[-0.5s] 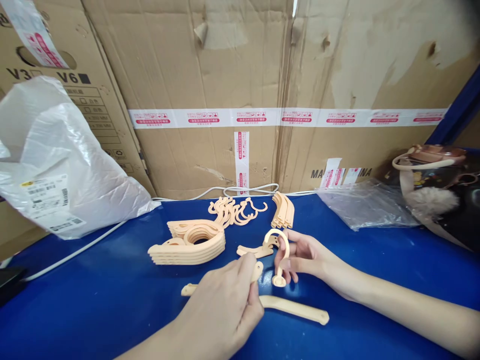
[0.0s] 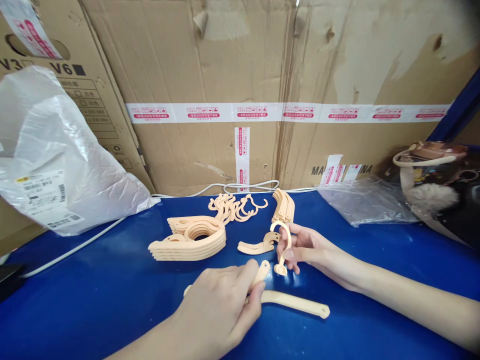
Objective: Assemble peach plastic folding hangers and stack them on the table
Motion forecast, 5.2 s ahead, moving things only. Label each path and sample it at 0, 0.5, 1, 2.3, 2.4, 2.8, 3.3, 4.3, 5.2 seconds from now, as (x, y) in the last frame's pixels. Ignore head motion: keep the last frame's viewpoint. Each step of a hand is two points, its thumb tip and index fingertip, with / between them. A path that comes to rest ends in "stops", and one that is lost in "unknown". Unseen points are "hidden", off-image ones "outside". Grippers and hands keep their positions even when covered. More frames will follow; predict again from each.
peach plastic hanger hook: (287, 237) (290, 236) (286, 236) (291, 242) (293, 242) (293, 247) (293, 248) (259, 243) (262, 250)
long peach hanger arm: (259, 274) (259, 270) (267, 273) (273, 285) (273, 287) (273, 291) (271, 286) (242, 299) (229, 320)
long peach hanger arm: (289, 301) (289, 301) (289, 301) (289, 301) (289, 301) (289, 301) (289, 301) (270, 313) (286, 278)
left hand: (256, 284)/(252, 297) (254, 281)/(251, 297) (263, 283)/(264, 290) (272, 299)/(271, 280) (274, 301)/(273, 283) (275, 299)/(280, 272) (271, 296)/(277, 280) (264, 267)/(261, 274) (263, 267)/(267, 284)
right hand: (282, 256)/(282, 243) (281, 253)/(283, 240) (283, 249)/(273, 221) (284, 258)/(270, 218) (285, 258)/(271, 218) (287, 259)/(273, 224) (287, 263)/(273, 225) (282, 307)/(274, 307) (284, 287)/(276, 287)

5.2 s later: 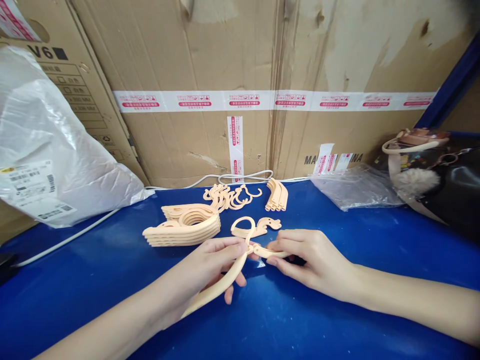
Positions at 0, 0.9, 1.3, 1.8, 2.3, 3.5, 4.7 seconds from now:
peach plastic hanger hook: (251, 226) (253, 229) (252, 226) (257, 228) (267, 229) (275, 227) (277, 236)
long peach hanger arm: (219, 287) (212, 298) (213, 294) (237, 275) (185, 270) (270, 270) (283, 253)
long peach hanger arm: (276, 254) (273, 264) (267, 261) (266, 263) (276, 255) (275, 212) (271, 227)
short peach hanger extension with clip: (253, 231) (253, 231) (253, 231) (253, 231) (253, 231) (253, 231) (233, 257)
left hand: (252, 240)/(256, 257) (258, 253)/(261, 255) (258, 251)/(261, 258) (254, 256)/(253, 278) (258, 268)/(260, 261) (259, 277)/(273, 272) (252, 281)/(236, 273)
right hand: (272, 259)/(265, 260) (271, 269)/(267, 267) (273, 267)/(263, 264) (272, 267)/(265, 266) (273, 260)/(276, 257) (289, 229)/(277, 233) (288, 228)/(280, 237)

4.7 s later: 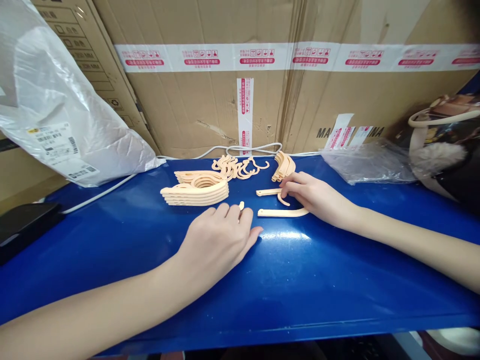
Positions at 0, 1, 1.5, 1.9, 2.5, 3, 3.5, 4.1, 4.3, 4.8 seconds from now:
peach plastic hanger hook: (281, 199) (284, 189) (284, 188) (284, 190) (284, 186) (284, 189) (279, 194) (275, 195) (276, 185) (271, 203)
long peach hanger arm: (285, 213) (271, 222) (269, 217) (268, 221) (269, 212) (269, 219) (269, 221) (277, 222) (278, 218) (281, 229)
long peach hanger arm: (276, 191) (289, 185) (287, 182) (290, 180) (292, 175) (292, 178) (285, 186) (278, 190) (277, 176) (273, 192)
short peach hanger extension with clip: (241, 207) (244, 201) (247, 206) (244, 209) (252, 206) (252, 217) (244, 210) (240, 206) (240, 205) (237, 209)
left hand: (257, 228)/(243, 222) (247, 204)/(245, 205) (247, 214)/(242, 223) (252, 214)/(233, 228) (252, 214)/(249, 226) (259, 226)/(243, 220) (256, 225)/(243, 218) (260, 231)/(248, 233) (259, 224)/(248, 226) (254, 245)/(245, 246)
right hand: (292, 192)/(284, 199) (274, 228)/(270, 224) (276, 224)/(264, 216) (277, 227)/(262, 216) (278, 219)/(263, 209) (278, 223)/(265, 212) (277, 228)/(265, 219) (279, 225)/(267, 213) (288, 195)/(283, 193) (280, 193)/(277, 184)

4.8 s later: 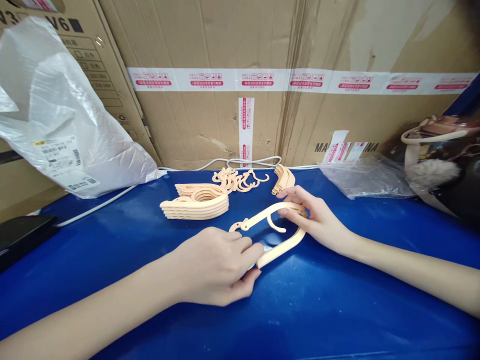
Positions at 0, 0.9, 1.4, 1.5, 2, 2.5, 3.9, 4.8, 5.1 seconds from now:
peach plastic hanger hook: (272, 220) (272, 206) (273, 202) (274, 199) (274, 195) (273, 194) (298, 262) (289, 261) (273, 236)
long peach hanger arm: (283, 248) (285, 238) (287, 241) (285, 238) (282, 243) (281, 246) (295, 291) (281, 300) (258, 264)
long peach hanger arm: (275, 208) (276, 197) (276, 193) (275, 191) (278, 187) (278, 187) (293, 255) (300, 270) (283, 247)
short peach hanger extension with clip: (239, 227) (241, 225) (254, 201) (269, 213) (268, 218) (273, 223) (237, 227) (267, 248) (263, 222)
short peach hanger extension with clip: hidden hidden hidden hidden hidden hidden hidden (309, 211) (317, 220)
left hand: (255, 266)/(246, 267) (257, 252)/(255, 246) (252, 249)/(259, 248) (249, 239)/(259, 239) (253, 246)/(264, 237) (260, 260)/(263, 246) (258, 286)/(284, 283) (275, 292)/(273, 273) (264, 258)/(269, 241)
right hand: (282, 210)/(278, 200) (285, 200)/(279, 196) (285, 198)/(281, 201) (284, 198)/(280, 200) (288, 193)/(285, 196) (286, 195)/(285, 200) (271, 218)/(267, 225) (304, 179)/(301, 189) (296, 194)/(290, 200)

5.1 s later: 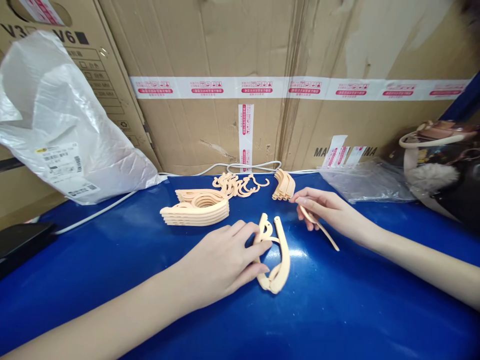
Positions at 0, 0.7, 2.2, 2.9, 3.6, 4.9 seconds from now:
peach plastic hanger hook: (275, 243) (260, 233) hidden hidden hidden hidden
long peach hanger arm: (260, 272) hidden (261, 216) (257, 213) (256, 210) (260, 214)
long peach hanger arm: (285, 255) (264, 251) (264, 254) (267, 238) stops
short peach hanger extension with clip: (265, 229) (257, 220) hidden hidden hidden hidden
short peach hanger extension with clip: (319, 226) (297, 234) (288, 224) (285, 228) (292, 229) (290, 237)
left hand: (266, 266)/(271, 248) (258, 245)/(254, 241) (271, 264)/(270, 252) (266, 243)/(265, 246) (267, 246)/(264, 246) (268, 247)/(266, 252)
right hand: (297, 200)/(292, 206) (286, 240)/(274, 223) (292, 229)/(288, 233) (288, 231)/(282, 234) (283, 234)/(286, 242) (289, 240)/(291, 240)

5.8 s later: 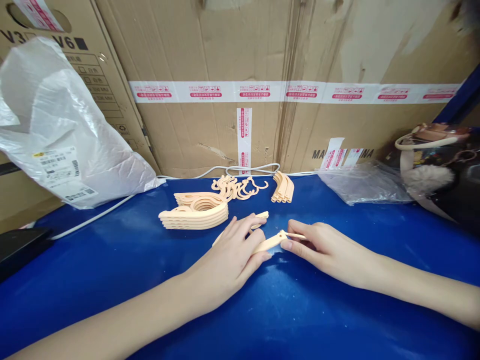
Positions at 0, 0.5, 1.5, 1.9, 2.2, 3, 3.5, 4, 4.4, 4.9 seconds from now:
peach plastic hanger hook: hidden hidden hidden hidden hidden hidden (252, 241) (254, 238) (260, 237) (275, 249)
long peach hanger arm: (259, 216) (257, 215) (261, 217) (263, 219) (263, 220) (265, 226) (250, 220) (249, 215) (245, 212) (253, 263)
long peach hanger arm: (266, 244) (266, 243) (268, 244) (269, 245) (269, 246) (270, 252) (267, 270) (270, 282) (284, 287) (288, 264)
short peach hanger extension with clip: hidden hidden hidden hidden hidden hidden (257, 222) (253, 219) (254, 227) (255, 239)
short peach hanger extension with clip: (295, 236) (293, 236) (294, 238) (295, 240) (294, 241) (298, 250) (298, 256) (277, 255) (271, 271) (281, 232)
left hand: (268, 252)/(263, 259) (266, 251)/(262, 259) (267, 251)/(266, 259) (267, 254)/(266, 260) (266, 253)/(266, 259) (269, 261)/(268, 267) (243, 252)/(258, 245) (252, 245)/(260, 225) (249, 235)/(259, 227) (244, 246)/(270, 237)
right hand: (281, 241)/(299, 250) (283, 241)/(296, 248) (283, 240)/(300, 255) (285, 245)/(300, 254) (282, 243)/(297, 256) (287, 255)/(300, 255) (303, 262)/(300, 268) (294, 296)/(292, 273) (313, 299)/(292, 288) (298, 237)/(288, 241)

